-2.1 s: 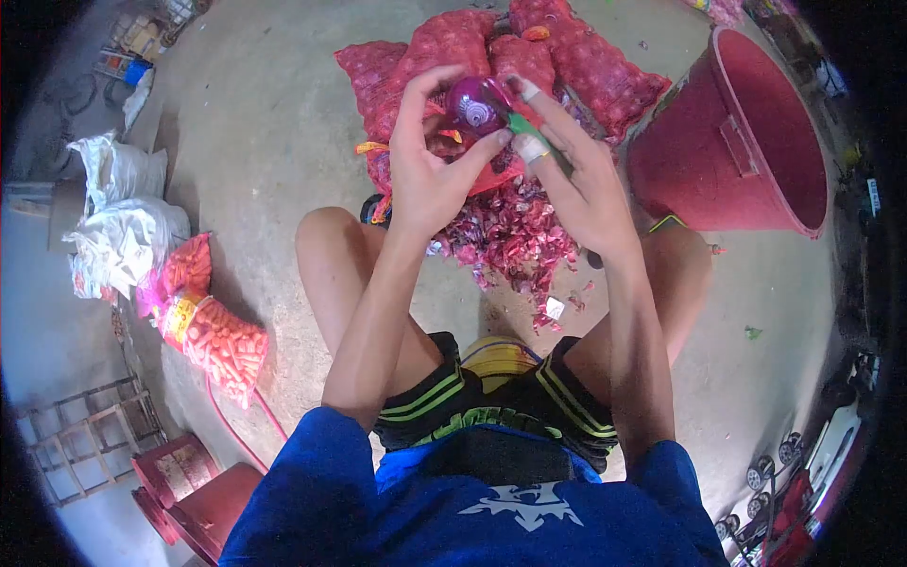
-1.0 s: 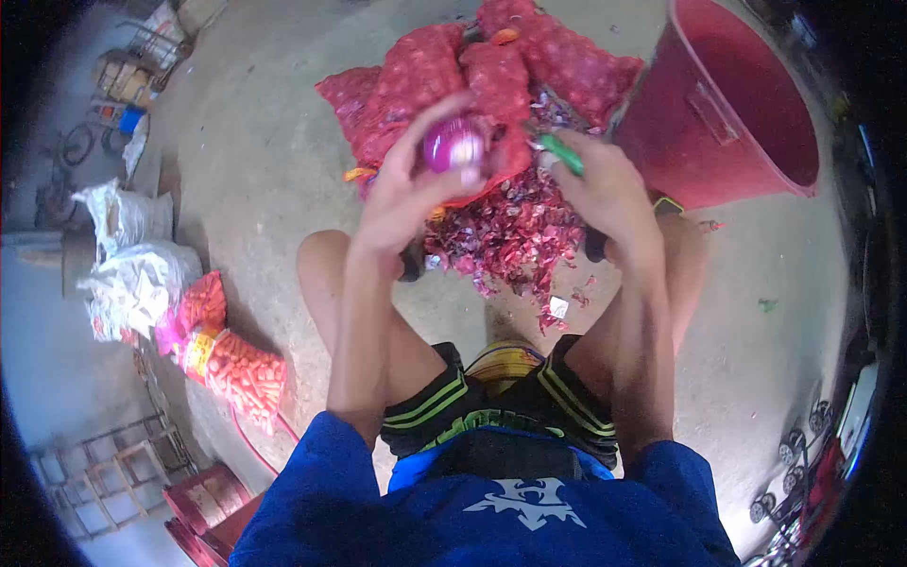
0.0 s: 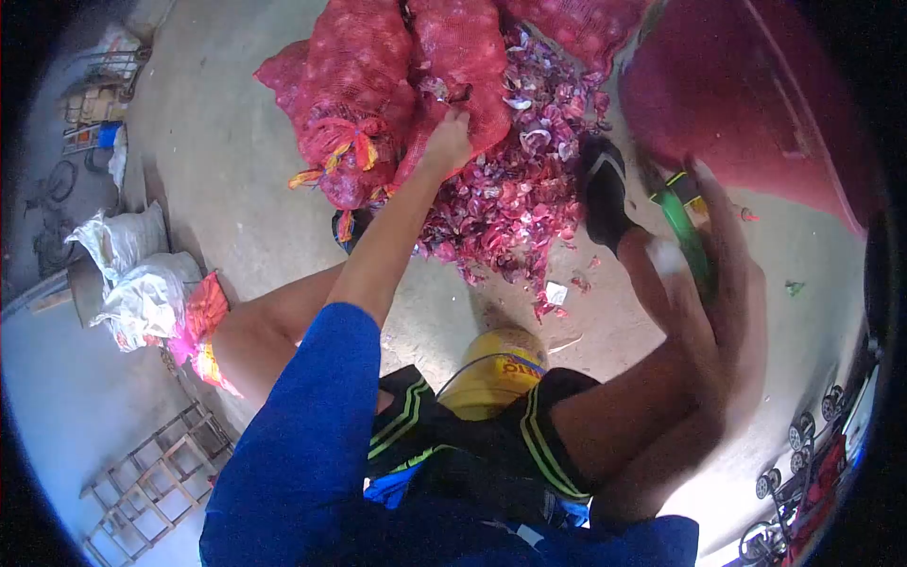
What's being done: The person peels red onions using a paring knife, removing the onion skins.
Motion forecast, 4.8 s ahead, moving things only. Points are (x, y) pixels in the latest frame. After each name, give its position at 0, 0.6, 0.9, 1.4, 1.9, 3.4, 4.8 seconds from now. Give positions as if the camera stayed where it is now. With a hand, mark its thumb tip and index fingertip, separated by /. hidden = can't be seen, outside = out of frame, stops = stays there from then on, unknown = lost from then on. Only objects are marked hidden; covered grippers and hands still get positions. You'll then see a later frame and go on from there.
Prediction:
green-handled paring knife: (677, 220) (646, 178) (564, 187) (308, 321) (306, 301) (317, 314) (397, 256)
red onion: hidden (435, 94) (431, 116) (269, 230) (262, 265) (219, 274) (198, 254)
left hand: (465, 131)/(467, 109) (478, 103)/(452, 86) (423, 108)/(437, 99) (235, 257)/(265, 187) (250, 293)/(251, 202) (265, 317)/(188, 229) (225, 291)/(185, 221)
right hand: (674, 251)/(694, 166) (635, 190)/(661, 145) (577, 225)/(570, 145) (338, 342)/(285, 260) (343, 316)/(265, 245) (335, 349)/(298, 233) (417, 283)/(399, 178)

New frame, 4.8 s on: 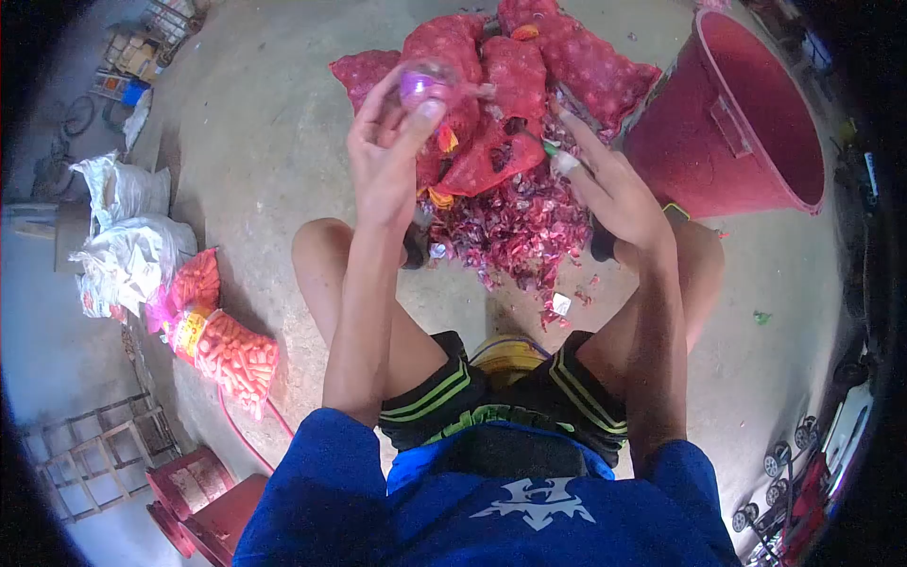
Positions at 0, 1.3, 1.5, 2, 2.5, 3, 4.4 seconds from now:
green-handled paring knife: (550, 147) (554, 144) (555, 145) (549, 144) (546, 139) (548, 143) (617, 96)
red onion: (428, 88) (490, 111) (490, 110) (483, 104) (484, 108) (482, 116) (493, 119)
left hand: (449, 114)/(418, 68) (505, 135)/(480, 84) (506, 134)/(480, 85) (498, 128)/(468, 81) (503, 133)/(469, 80) (482, 119)/(473, 92) (495, 140)/(486, 75)
right hand: (565, 159)/(562, 107) (560, 164)/(566, 95) (558, 164)/(567, 95) (555, 165)/(563, 98) (549, 158)/(561, 89) (556, 157)/(549, 105) (614, 113)/(614, 79)

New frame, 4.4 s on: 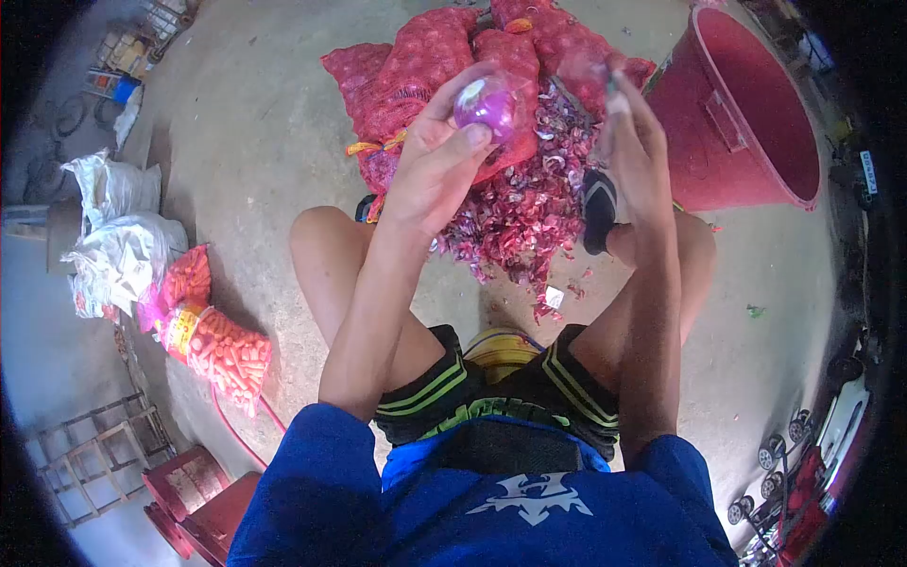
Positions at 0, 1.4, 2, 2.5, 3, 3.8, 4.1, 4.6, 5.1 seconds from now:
green-handled paring knife: (612, 88) (530, 129) (576, 97) (540, 139) (544, 131) (536, 134) (541, 109) (559, 102) (543, 148)
red onion: (488, 109) (485, 102) (466, 96) (462, 102) (478, 106) (482, 111) (495, 114) (463, 101) (463, 108)
left hand: (489, 131)/(480, 66) (495, 128)/(461, 72) (441, 105)/(452, 72) (473, 122)/(445, 72) (486, 125)/(465, 73) (488, 123)/(477, 74) (496, 128)/(485, 75) (427, 118)/(478, 80) (486, 135)/(448, 71)
right hand: (610, 105)/(610, 71) (543, 148)/(532, 91) (575, 117)/(573, 88) (540, 156)/(542, 92) (547, 153)/(546, 93) (545, 152)/(533, 93) (545, 129)/(527, 86) (562, 115)/(555, 86) (541, 160)/(547, 90)

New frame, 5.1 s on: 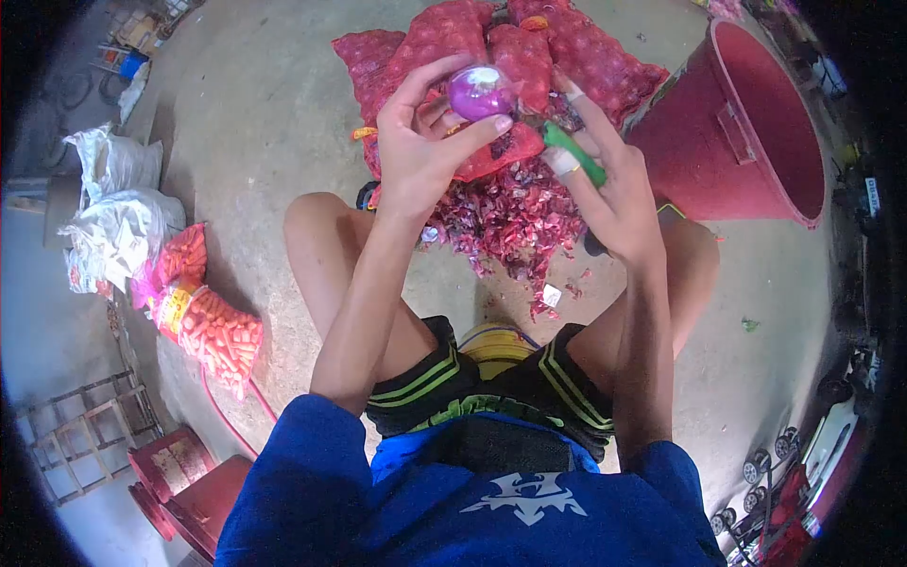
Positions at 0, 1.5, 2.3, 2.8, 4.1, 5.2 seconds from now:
green-handled paring knife: (558, 142) (566, 122) (552, 100) (569, 128) (551, 120) (595, 119)
red onion: (480, 95) (501, 102) (508, 104) (478, 95) (507, 104) (506, 115)
left hand: (502, 123)/(469, 57) (518, 134)/(491, 65) (519, 113)/(505, 74) (479, 100)/(465, 80) (499, 111)/(500, 83) (532, 154)/(496, 75)
right hand: (557, 153)/(567, 85) (570, 137)/(564, 96) (559, 120)/(547, 82) (574, 144)/(577, 81) (559, 142)/(549, 91) (598, 136)/(607, 94)

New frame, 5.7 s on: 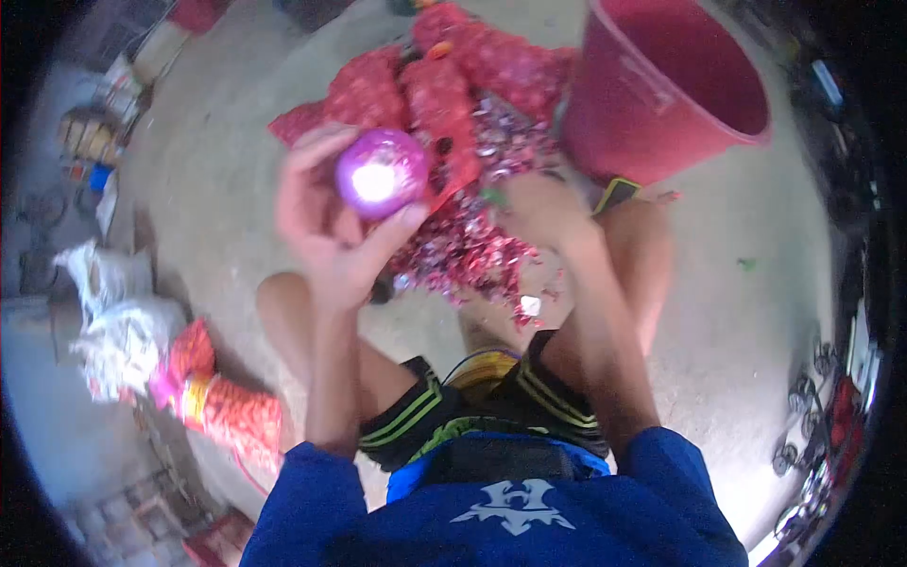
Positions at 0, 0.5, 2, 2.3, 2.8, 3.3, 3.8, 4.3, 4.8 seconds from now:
green-handled paring knife: (493, 197) hidden (477, 96) (387, 168) (367, 171) (382, 160) (393, 157) stops
red onion: hidden hidden (397, 105) (342, 152) (328, 150) (336, 141) (352, 151) (338, 146) (349, 155)

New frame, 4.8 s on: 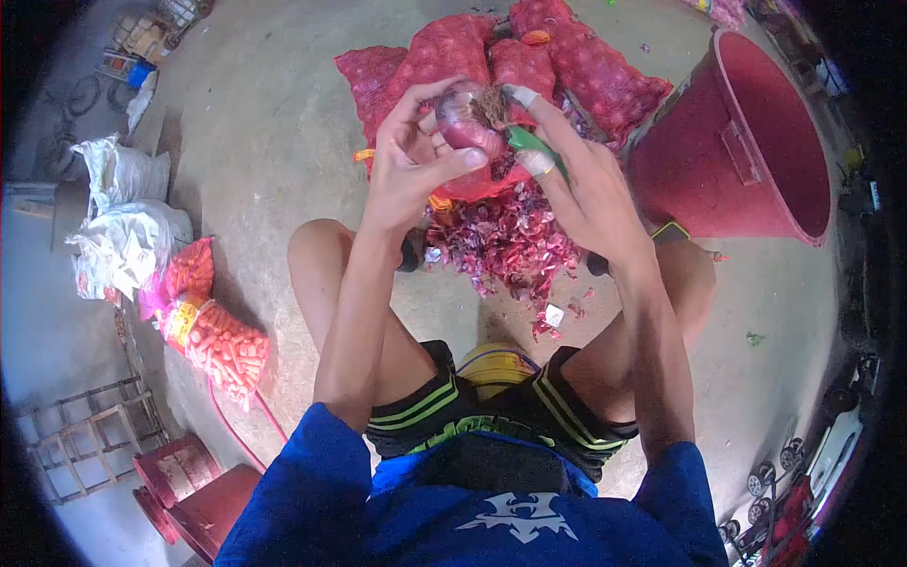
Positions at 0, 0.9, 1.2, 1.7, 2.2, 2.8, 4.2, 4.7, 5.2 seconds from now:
green-handled paring knife: (522, 139) (554, 130) (542, 120) (588, 131) (513, 151) (501, 145) (504, 141) (530, 118) (502, 140)
red onion: (473, 119) (483, 115) (458, 110) (447, 106) (439, 122) (452, 131) (456, 128) (457, 132) (450, 135)
left hand: (487, 160)/(457, 79) (472, 135)/(459, 65) (500, 128)/(450, 67) (463, 139)/(433, 69) (475, 150)/(427, 85) (485, 153)/(444, 98) (478, 147)/(444, 93) (486, 154)/(438, 97) (486, 160)/(432, 93)
right hand: (531, 159)/(527, 91) (561, 120)/(531, 81) (552, 110)/(525, 74) (592, 105)/(577, 76) (520, 167)/(510, 98) (511, 155)/(491, 107) (521, 165)/(515, 100) (534, 147)/(529, 97) (516, 162)/(493, 112)

